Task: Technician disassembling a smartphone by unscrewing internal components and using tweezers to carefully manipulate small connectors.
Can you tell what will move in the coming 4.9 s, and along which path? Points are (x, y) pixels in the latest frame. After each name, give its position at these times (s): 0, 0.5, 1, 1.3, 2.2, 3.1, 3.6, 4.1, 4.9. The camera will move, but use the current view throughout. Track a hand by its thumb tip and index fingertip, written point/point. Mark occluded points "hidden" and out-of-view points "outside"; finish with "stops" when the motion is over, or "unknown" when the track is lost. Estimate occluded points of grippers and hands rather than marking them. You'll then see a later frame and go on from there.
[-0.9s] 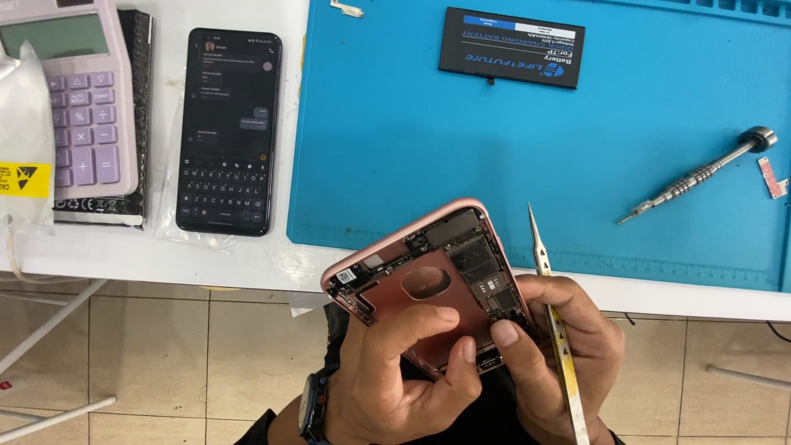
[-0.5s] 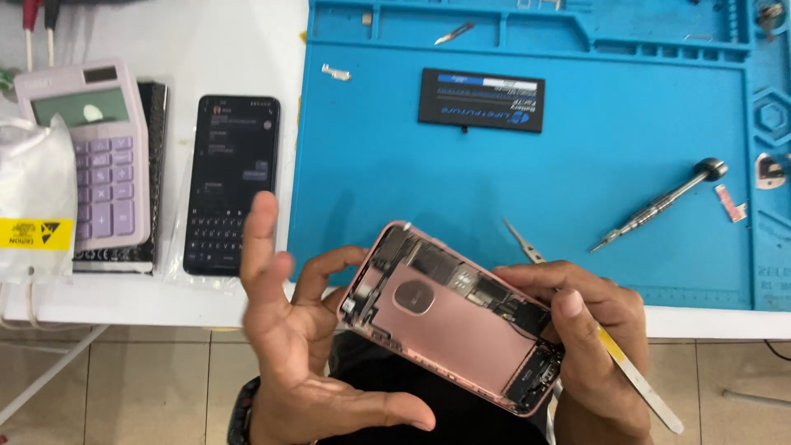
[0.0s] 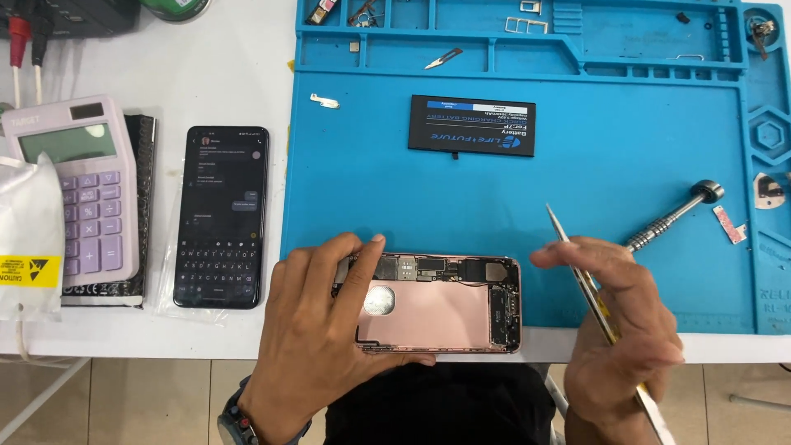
opened rose-gold smartphone housing: (426, 304) (431, 291) (427, 292) (428, 290) (430, 292) (434, 290) stops
metal tweezers with yellow band: (606, 321) (500, 355) (496, 364) (504, 366) (534, 369) (545, 370) stops
left hand: (438, 361)/(376, 239) (442, 346)/(399, 238) (444, 335)/(454, 270) (453, 329)/(454, 271) (451, 278)/(442, 284) (464, 266)/(476, 277) (491, 268)/(490, 267) (480, 274)/(500, 257) (475, 259)/(476, 270)
right hand: (673, 356)/(565, 256) (481, 333)/(483, 331) (478, 333)/(477, 324) (486, 330)/(489, 336) (513, 332)/(511, 339) (521, 328)/(520, 333) (521, 327)/(518, 331) stops

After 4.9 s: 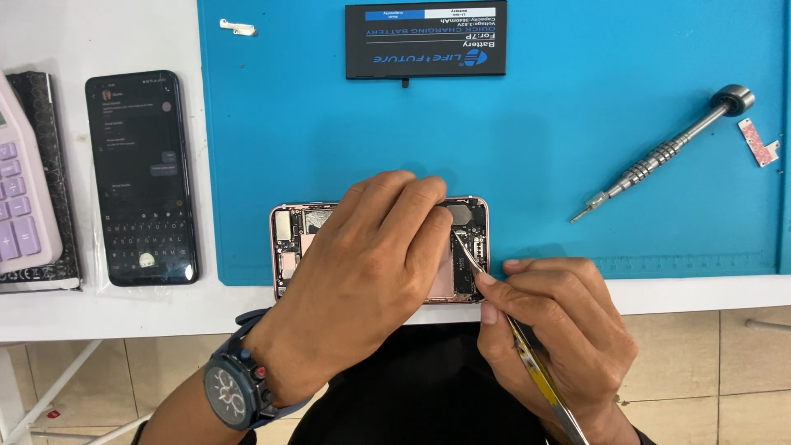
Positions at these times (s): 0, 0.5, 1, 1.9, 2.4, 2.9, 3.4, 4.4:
metal tweezers with yellow band: (515, 335) (515, 332) (517, 332) (517, 331) (520, 331) (518, 330) (548, 337) (532, 340)
left hand: (427, 214)/(428, 227) (428, 225)/(429, 238) (426, 231)/(427, 244) (432, 217)/(442, 225) (435, 223)/(429, 231) (438, 220)/(431, 230) (438, 223)/(442, 228) (431, 231)/(433, 235)
right hand: (487, 285)/(483, 289) (489, 287)/(485, 290) (488, 286)/(486, 287) (488, 286)/(487, 287) (492, 288)/(489, 289) (489, 283)/(484, 285) (524, 295)/(518, 293) (507, 282)/(498, 287)

